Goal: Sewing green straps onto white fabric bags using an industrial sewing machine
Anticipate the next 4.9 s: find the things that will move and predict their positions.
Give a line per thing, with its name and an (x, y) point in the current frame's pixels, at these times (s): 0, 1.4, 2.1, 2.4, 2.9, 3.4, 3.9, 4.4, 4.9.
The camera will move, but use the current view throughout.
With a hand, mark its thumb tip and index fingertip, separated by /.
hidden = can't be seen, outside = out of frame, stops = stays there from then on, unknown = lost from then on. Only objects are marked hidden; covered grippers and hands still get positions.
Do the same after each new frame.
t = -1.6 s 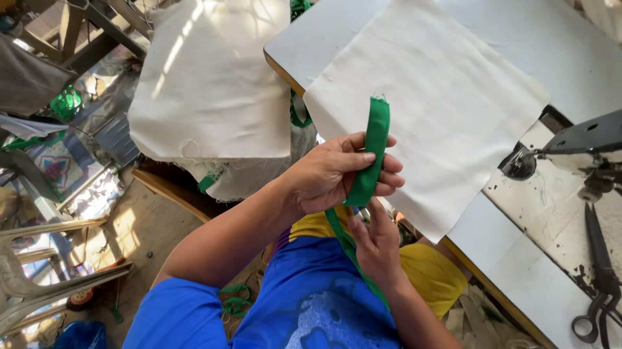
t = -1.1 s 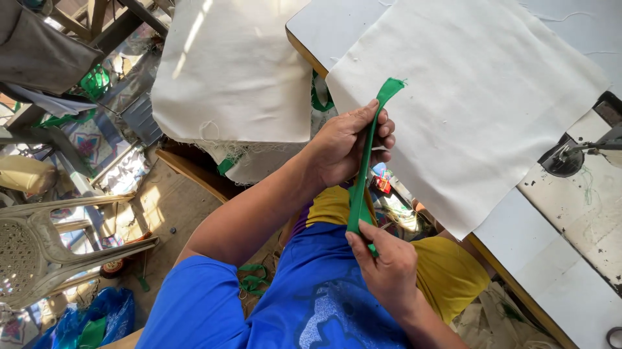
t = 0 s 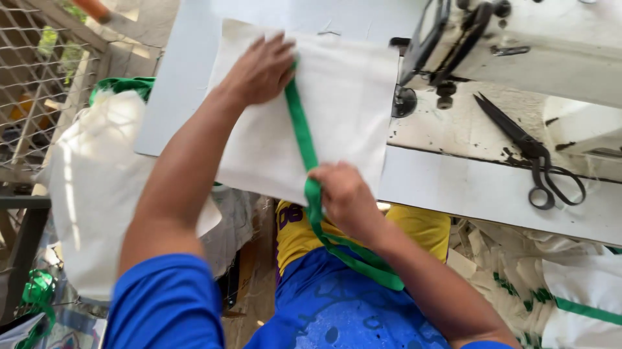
long green strap: (313, 194) (346, 227) (360, 203) (356, 202) (354, 191) (365, 195) (372, 194) stops
white fabric panel: (311, 116) (362, 152) (359, 153) (359, 153) (350, 150) (349, 148) (350, 147) (349, 142) (349, 137)
black scissors: (532, 150) (543, 144) (547, 149) stops
left hand: (292, 70)/(291, 62) (351, 155)/(346, 148) (381, 122)/(377, 125) (377, 128)/(381, 101) (357, 156)/(363, 135) (376, 159)/(382, 136) (380, 159)/(385, 130) (385, 154)/(389, 118) (386, 153)/(387, 115)
right hand: (316, 186)/(309, 178) (545, 156)/(547, 142) (350, 190)/(391, 165) (358, 186)/(361, 172) (396, 176)/(396, 162) (392, 173)/(414, 144) (393, 171)/(417, 135) (396, 159)/(418, 125) (390, 205)/(380, 185)

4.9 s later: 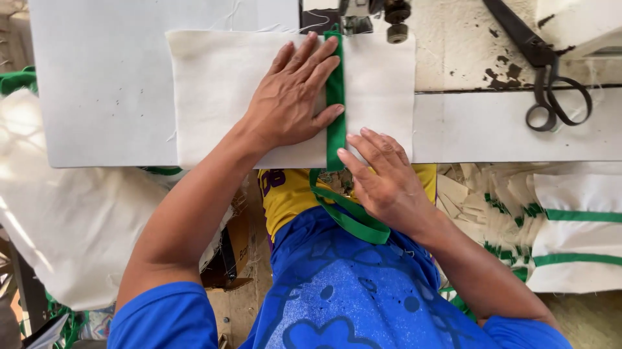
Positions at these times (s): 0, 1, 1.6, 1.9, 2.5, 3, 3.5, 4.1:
long green strap: (335, 160) (336, 159) (335, 159) (334, 160) (332, 163) (336, 164) (332, 153) (335, 141)
white fabric panel: (292, 99) (296, 97) (293, 95) (291, 94) (292, 92) (296, 94) (287, 95) (303, 93)
left hand: (344, 108)/(338, 55) (351, 105)/(348, 59) (351, 103)/(346, 53) (350, 100)/(345, 50) (350, 101)/(347, 52) (352, 102)/(347, 52) (348, 97)/(343, 50) (342, 92)/(341, 53)
right hand: (359, 170)/(340, 152) (353, 161)/(339, 144) (346, 164)/(338, 139) (346, 163)/(338, 137) (345, 167)/(338, 138) (347, 167)/(341, 141) (332, 176)/(334, 143) (339, 177)/(330, 160)

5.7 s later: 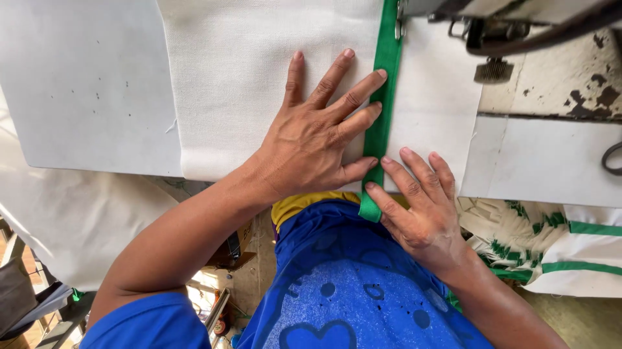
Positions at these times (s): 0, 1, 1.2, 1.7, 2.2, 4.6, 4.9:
long green strap: (377, 141) (371, 161) (366, 179) (366, 189) (369, 174) (377, 129) (376, 129)
white fabric panel: (321, 78) (323, 97) (322, 94) (321, 105) (324, 102) (304, 16) (318, 8)
right hand: (380, 200)/(370, 186) (345, 168)/(374, 109) (368, 213)/(360, 192) (363, 236)/(356, 219) (364, 237)/(356, 223) (391, 136)/(378, 99) (388, 134)/(380, 96)

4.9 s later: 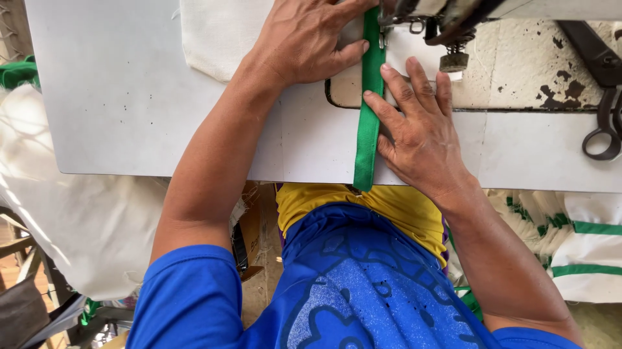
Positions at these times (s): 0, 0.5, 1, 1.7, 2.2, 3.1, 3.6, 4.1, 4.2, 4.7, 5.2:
long green strap: (367, 126) (369, 100) (411, 116) (481, 64) (481, 55) (485, 41) (484, 37) (477, 42) (492, 43) (483, 47) (366, 60)
white fabric panel: (311, 24) outside (289, 41) (259, 96) (265, 90) (260, 74) (272, 79) (260, 85) (255, 94) (270, 98) (416, 131)
left hand: (362, 42)/outside outside unknown
right hand: (378, 131)/(368, 96) (387, 216)/(383, 208) (451, 206)/(449, 203) (392, 84)/(389, 60) (394, 80)/(392, 56) unknown

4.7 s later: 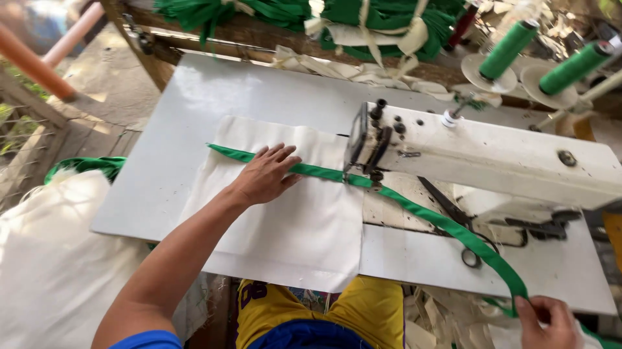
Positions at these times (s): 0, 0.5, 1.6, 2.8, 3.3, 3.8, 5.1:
long green strap: (394, 196) (336, 193) (343, 212) (338, 216) (340, 203) (339, 184) (343, 159)
white fabric panel: (277, 204) (363, 231) (373, 217) (363, 202) (353, 185) (363, 175) (334, 157)
left hand: (300, 179)/(301, 164) (343, 266)/(324, 252) (346, 250)/(344, 226) (338, 237)/(338, 218) (333, 231)/(333, 210) (340, 195)/(333, 199) (343, 148)/(353, 146)
right hand: (514, 296)/(524, 305) (409, 172)/(409, 164) (352, 260)/(346, 246) (342, 239)/(341, 224) (338, 239)/(339, 229) (341, 216)/(345, 199) (352, 209)/(367, 192)

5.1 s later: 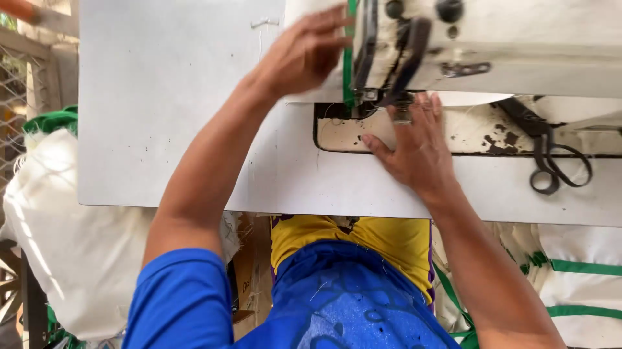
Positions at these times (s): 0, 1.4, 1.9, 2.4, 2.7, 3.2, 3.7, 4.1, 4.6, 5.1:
long green strap: (349, 58) (228, 96) (198, 106) (108, 177) (87, 213) (107, 215) (107, 215) (107, 215) (149, 195) (200, 150)
white fabric panel: (330, 63) (242, 114) (226, 115) (159, 131) (142, 149) (169, 166) (169, 166) (169, 166) (208, 152) (255, 128)
black scissors: (537, 129) (537, 129) (537, 129) (537, 129) (529, 137) (355, 246) (325, 219) (326, 218) (525, 189) hidden
left hand: (346, 41)/(362, 34) (341, 110)/(340, 100) (338, 117)/(333, 72) (267, 134)/(244, 89) (276, 237)/(271, 175) (277, 230)/(289, 215) (277, 243)/(291, 228) (280, 238)/(293, 226) (252, 186)/(223, 145) (39, 157)/(38, 159)

